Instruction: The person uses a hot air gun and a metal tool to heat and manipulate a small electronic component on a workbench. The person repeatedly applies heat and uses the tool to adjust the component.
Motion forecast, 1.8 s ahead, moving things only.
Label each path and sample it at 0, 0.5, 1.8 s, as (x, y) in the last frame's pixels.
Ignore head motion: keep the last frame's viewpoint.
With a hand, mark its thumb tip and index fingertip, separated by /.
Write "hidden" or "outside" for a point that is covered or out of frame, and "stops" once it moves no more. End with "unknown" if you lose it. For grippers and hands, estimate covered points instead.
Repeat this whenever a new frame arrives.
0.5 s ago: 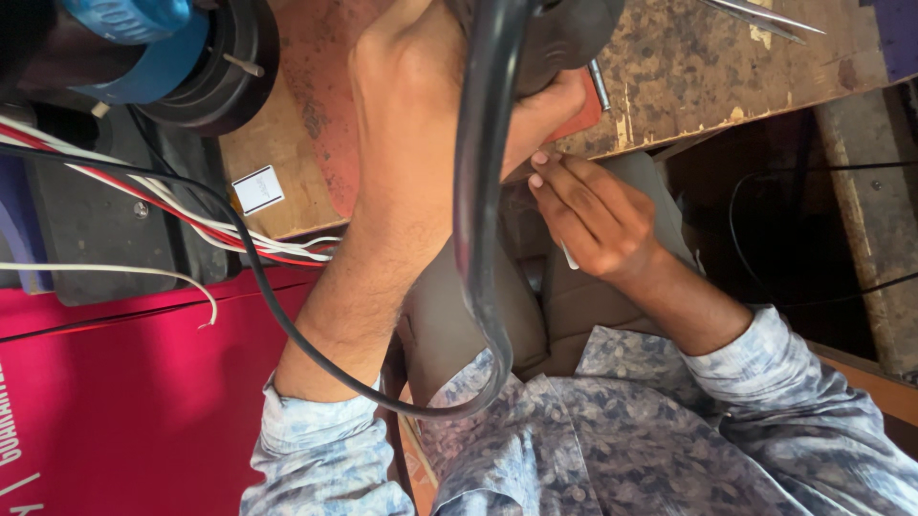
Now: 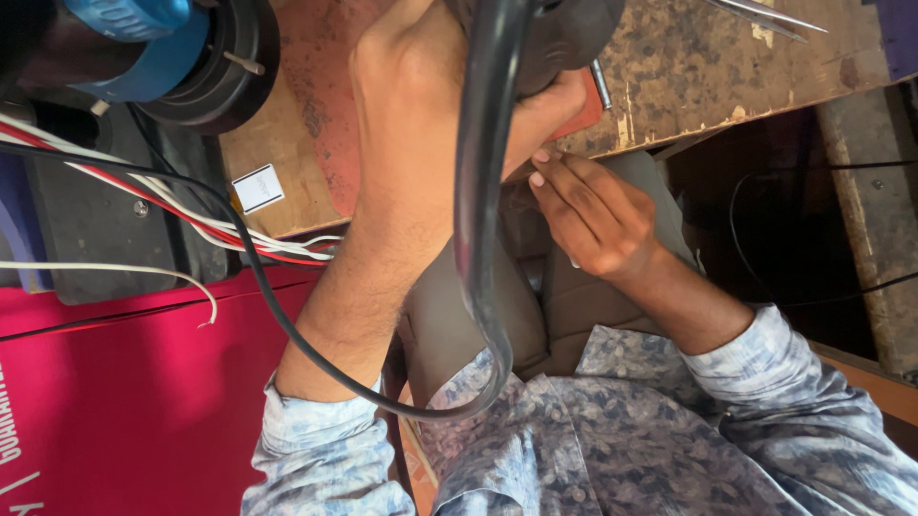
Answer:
left hand: (561, 68)/(507, 30) (561, 61)/(506, 26) (565, 61)/(484, 72)

